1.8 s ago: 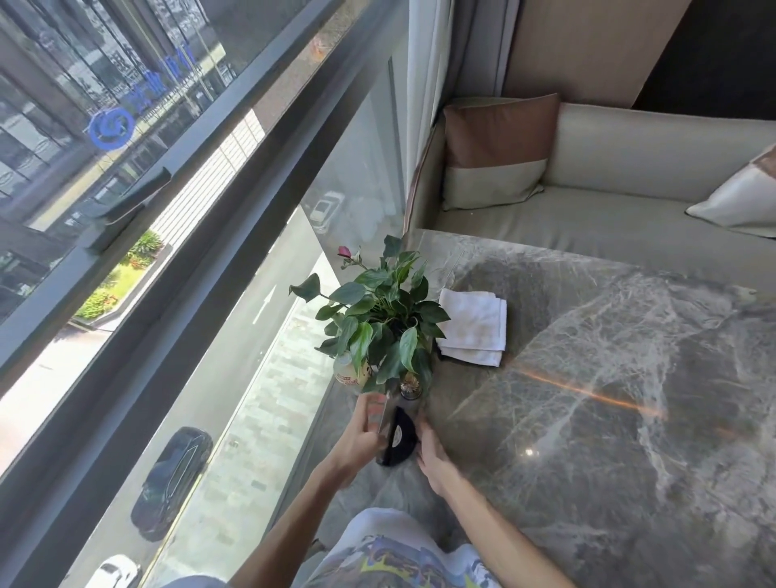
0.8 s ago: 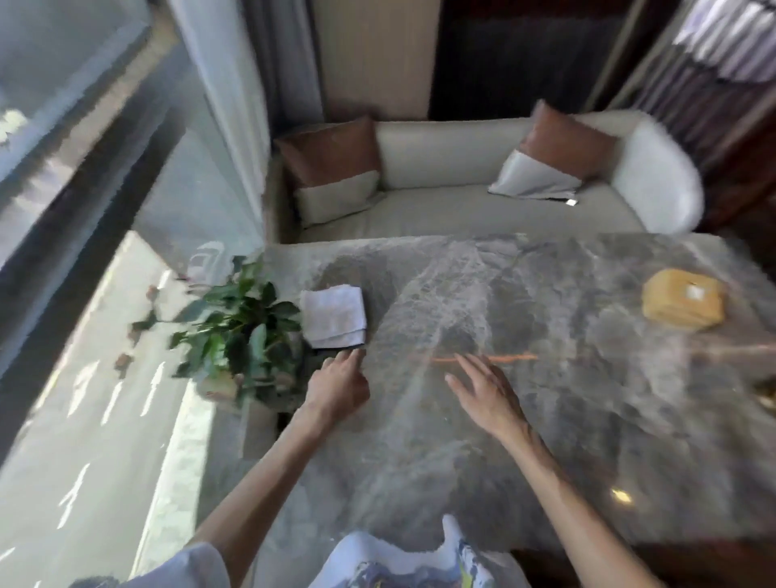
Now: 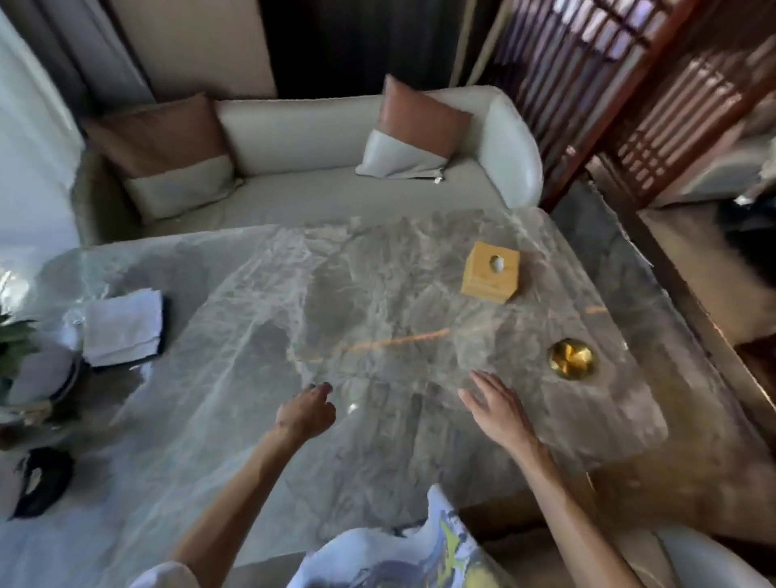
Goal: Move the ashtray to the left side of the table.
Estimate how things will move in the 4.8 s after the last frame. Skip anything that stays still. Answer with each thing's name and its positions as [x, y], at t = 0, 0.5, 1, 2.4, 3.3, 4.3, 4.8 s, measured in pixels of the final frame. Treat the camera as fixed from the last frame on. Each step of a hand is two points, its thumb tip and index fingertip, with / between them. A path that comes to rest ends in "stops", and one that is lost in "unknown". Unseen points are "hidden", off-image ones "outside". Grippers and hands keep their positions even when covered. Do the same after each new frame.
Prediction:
round gold ashtray: [571, 359] [571, 359] [568, 358] [305, 488] [105, 481] [100, 439] [86, 438]
left hand: [326, 406]/[330, 388] [489, 351]/[493, 348] [570, 357]/[566, 362] [287, 525]/[280, 517] [69, 512]/[81, 502] [92, 466]/[104, 458] [67, 464]/[75, 453]
right hand: [461, 391]/[471, 375] [599, 372]/[612, 361] [583, 361]/[579, 351] [330, 475]/[327, 466] [131, 482]/[117, 473] [112, 434]/[109, 421] [104, 429]/[121, 404]

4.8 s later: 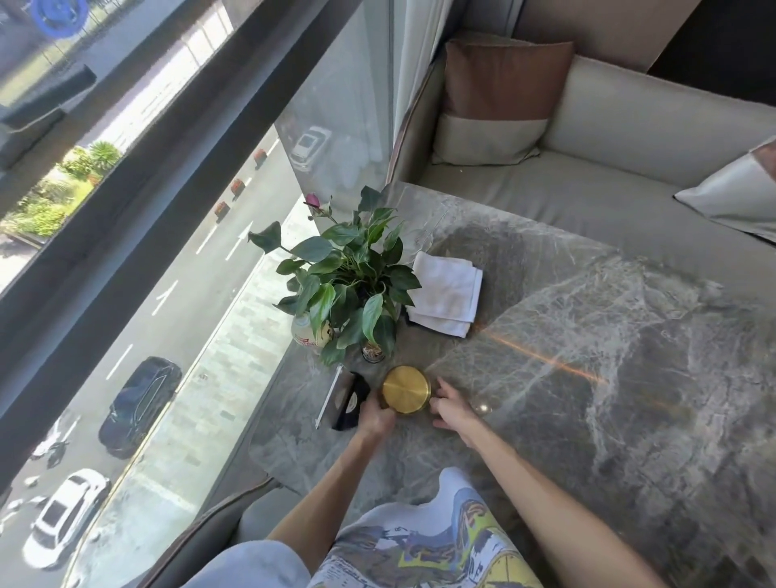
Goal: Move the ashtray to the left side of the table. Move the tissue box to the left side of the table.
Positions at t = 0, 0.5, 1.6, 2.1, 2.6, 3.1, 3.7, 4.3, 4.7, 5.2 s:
yellow tissue box: outside outside outside outside outside outside [647, 559] [582, 577] [487, 523] [389, 486]
left hand: [398, 413]/[392, 395] [419, 451]/[418, 434] [668, 553]/[654, 529] outside outside outside outside/[633, 581] outside [499, 554]/[469, 539] [383, 506]/[366, 497]
right hand: [433, 400]/[439, 375] [529, 461]/[536, 445] outside outside outside outside outside outside [524, 566]/[513, 559] [402, 518]/[403, 502]

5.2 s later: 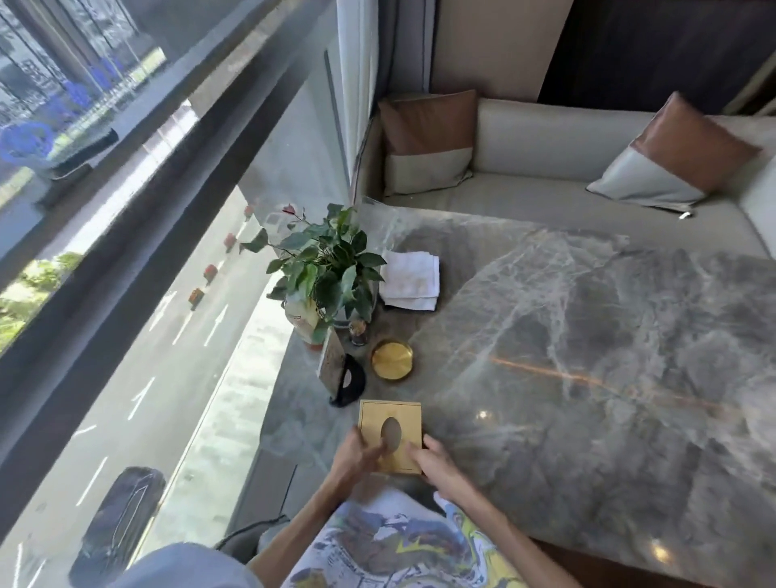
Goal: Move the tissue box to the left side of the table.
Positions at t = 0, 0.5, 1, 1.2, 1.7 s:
left hand: [387, 444]/[371, 442] [379, 432]/[361, 425] [377, 434]/[361, 425] [377, 434]/[364, 425] [366, 459]/[357, 404]
right hand: [404, 444]/[404, 437] [397, 435]/[401, 434] [394, 438]/[396, 441] [392, 439]/[395, 442] [390, 466]/[401, 403]

